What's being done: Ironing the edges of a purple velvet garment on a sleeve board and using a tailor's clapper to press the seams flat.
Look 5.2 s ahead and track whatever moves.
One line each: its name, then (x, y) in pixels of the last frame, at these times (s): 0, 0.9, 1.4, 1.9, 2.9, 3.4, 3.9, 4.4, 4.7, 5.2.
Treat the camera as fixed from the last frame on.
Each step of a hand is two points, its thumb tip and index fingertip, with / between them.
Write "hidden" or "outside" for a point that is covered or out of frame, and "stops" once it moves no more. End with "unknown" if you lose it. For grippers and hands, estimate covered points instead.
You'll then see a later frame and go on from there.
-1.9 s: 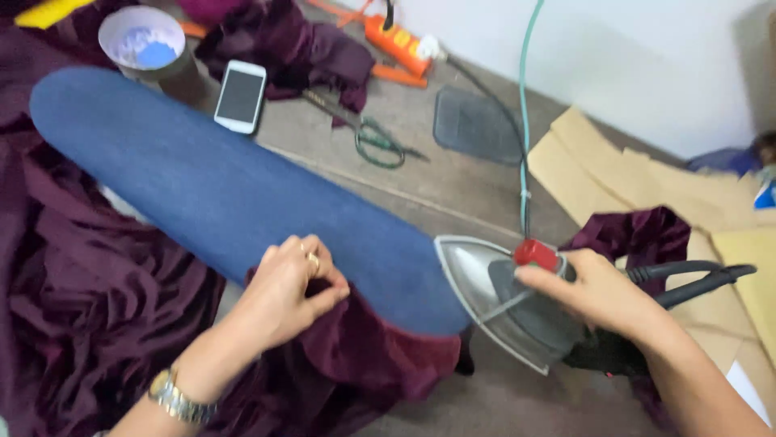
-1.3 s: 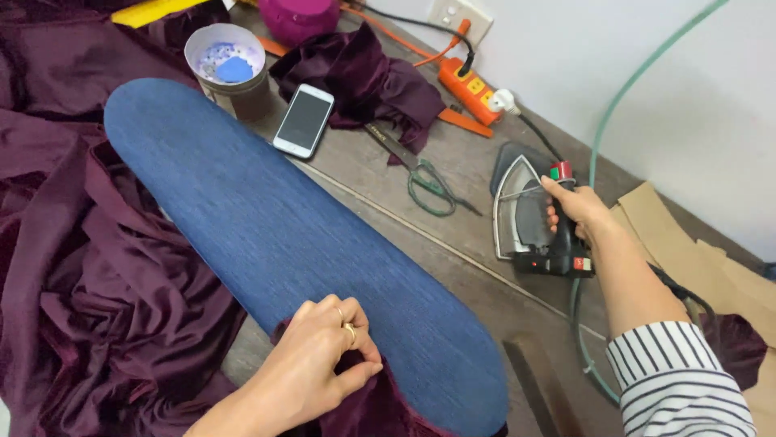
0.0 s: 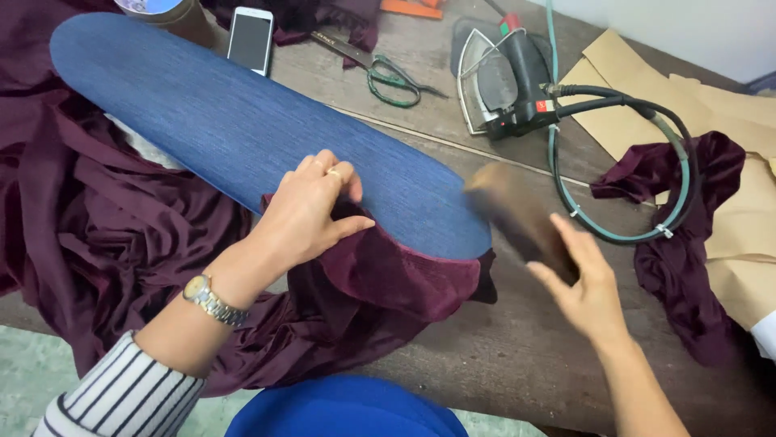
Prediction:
wooden tailor's clapper: (524, 225) (546, 311) stops
purple velvet garment: (206, 261) (184, 268) (219, 299) (206, 298) (204, 297) (210, 290) (209, 285) (255, 323) (224, 262) (265, 318)
left hand: (362, 225)/(353, 202) (413, 307)/(402, 304) (393, 345)/(359, 351) (356, 350)/(328, 358) (342, 356)/(309, 367) (338, 388)/(318, 392) (343, 352)/(324, 360) (364, 277)/(331, 276) (377, 323)/(359, 317) (346, 284)/(314, 280)
right hand: (526, 266)/(547, 215) (434, 321)/(439, 318) (577, 429)/(597, 417) (516, 346)/(531, 350) (508, 331)/(515, 332) (512, 324)/(518, 327) (505, 324)/(508, 325) (482, 300)/(487, 303) (497, 291)/(508, 297) (495, 284)/(496, 286)

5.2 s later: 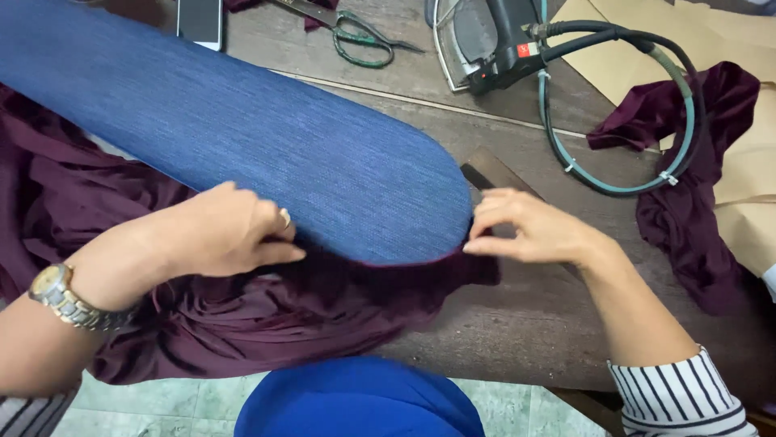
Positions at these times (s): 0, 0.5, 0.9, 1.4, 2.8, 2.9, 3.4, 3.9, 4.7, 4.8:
steam iron with black handle: (487, 41) (487, 41) (487, 41) (487, 41) (487, 41) (487, 41) (495, 26) (560, 210) (494, 251) (515, 254)
purple velvet garment: (218, 303) (232, 292) (266, 292) (260, 303) (251, 264) (243, 255) (223, 254) (198, 270) (152, 262) (144, 255)
left hand: (305, 261)/(272, 260) (329, 221)/(303, 220) (341, 231)/(329, 213) (335, 262)/(320, 252) (392, 279)/(416, 242) (396, 273)/(414, 241) (394, 267)/(413, 233) (379, 275)/(399, 245) (323, 225)/(313, 214) (323, 223)/(313, 213)
right hand: (468, 248)/(471, 250) (447, 187)/(459, 183) (462, 216)/(473, 202) (462, 224)/(471, 213) (549, 54)/(551, 30) (526, 19)/outside outside (575, 212)/(565, 204) (451, 297)/(515, 277) (484, 290)/(530, 276)

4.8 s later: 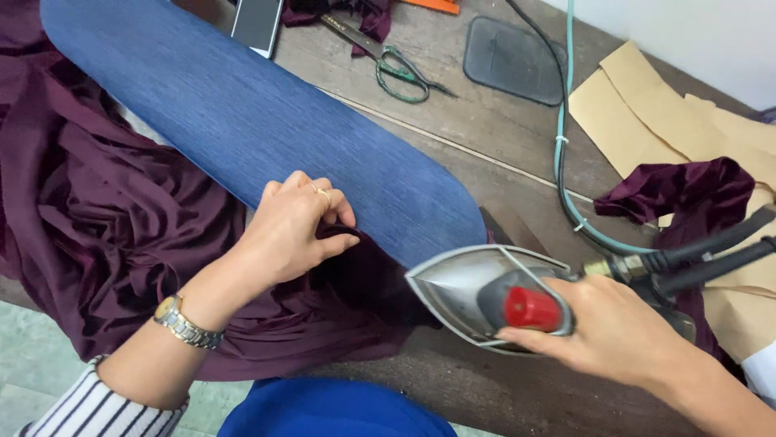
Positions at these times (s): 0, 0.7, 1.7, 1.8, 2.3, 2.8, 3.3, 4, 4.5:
steam iron with black handle: (527, 303) (551, 113) (514, 94) stops
wooden tailor's clapper: (512, 228) (512, 228) (534, 237) (535, 241) (496, 246) (534, 247) (547, 298) stops
purple velvet garment: (182, 243) (118, 180) (204, 214) (209, 216) (194, 229) (163, 229) (162, 254) (173, 273) (160, 274)
left hand: (356, 242)/(348, 231) (361, 243)/(351, 227) (362, 240)/(353, 230) (362, 240)/(354, 229) (352, 238)/(348, 222) (359, 273)/(356, 262) (401, 327)/(390, 314) (348, 346)/(338, 325) (333, 336)/(329, 322)
right hand: (503, 335)/(548, 328) (535, 45)/(554, 73) (518, 261)/(541, 232) (517, 258)/(538, 232) (511, 274)/(506, 220) (523, 268)/(544, 235) (423, 307)/(414, 280) (482, 357)/(485, 354) (469, 355)/(477, 353)

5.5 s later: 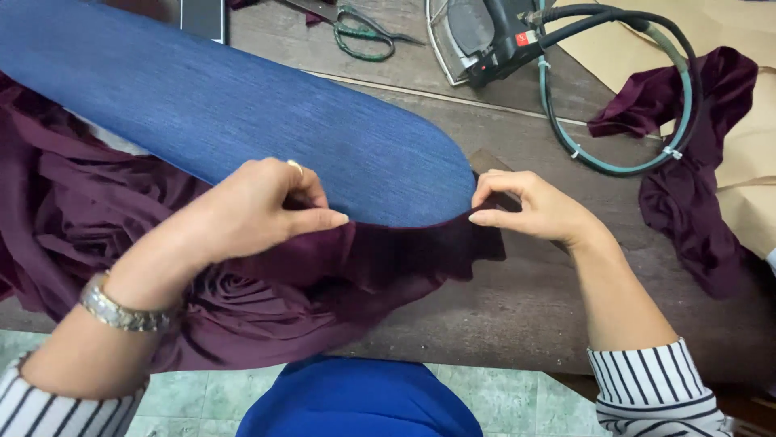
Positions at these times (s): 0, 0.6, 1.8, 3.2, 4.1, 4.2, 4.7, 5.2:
steam iron with black handle: (484, 36) (484, 36) (484, 31) (507, 246) (493, 22) (481, 14) stops
wooden tailor's clapper: (500, 172) (500, 172) (500, 172) (500, 172) (500, 172) (500, 172) (517, 172) (517, 206)
purple velvet garment: (218, 291) (214, 244) (194, 229) (113, 235) (82, 162) (88, 174) (134, 238) (105, 262)
left hand: (342, 222)/(324, 222) (381, 227)/(382, 214) (365, 249)/(379, 204) (298, 181)/(296, 175) (296, 172)/(292, 168) (297, 168)/(292, 166) (304, 186)/(301, 171) (330, 237)/(301, 188)
right hand: (473, 220)/(477, 216) (472, 219)/(475, 194) outside (486, 243)/(506, 235) outside (494, 5)/outside (534, 208)/(561, 168) (533, 221)/(557, 183)

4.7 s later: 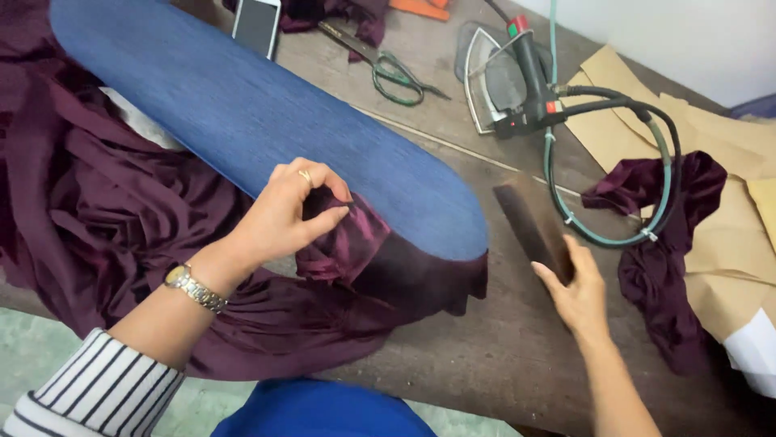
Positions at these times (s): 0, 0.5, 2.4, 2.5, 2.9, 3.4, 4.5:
wooden tailor's clapper: (540, 237) (541, 259) (489, 298) stops
purple velvet garment: (182, 237) (156, 256) (12, 274) outside outside (58, 227) (45, 194)
left hand: (344, 213)/(344, 200) (363, 265)/(348, 217) outside outside outside outside (105, 248)/(120, 224)

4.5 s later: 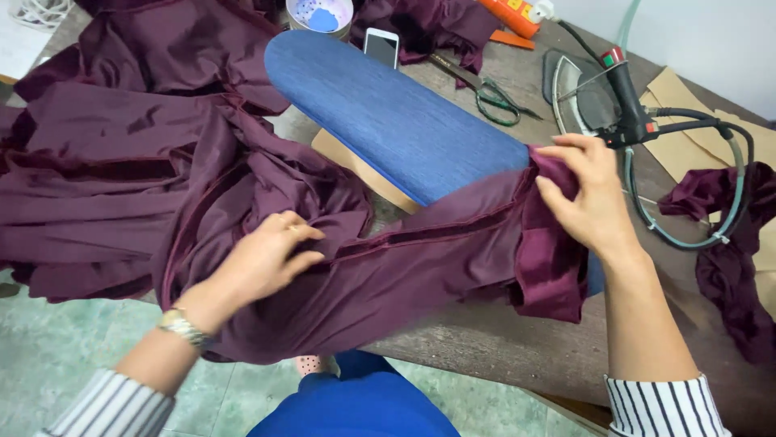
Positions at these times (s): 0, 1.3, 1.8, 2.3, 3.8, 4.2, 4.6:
purple velvet garment: (291, 212) (368, 138) (368, 176) (359, 184) (319, 178) (283, 199) (249, 217)
left hand: (320, 257)/(322, 236) (333, 173)/(291, 186) (346, 217)/(347, 195) (322, 186)/(330, 177) (322, 166)/(320, 158) (266, 179)/(266, 187) (145, 288)/(160, 293)

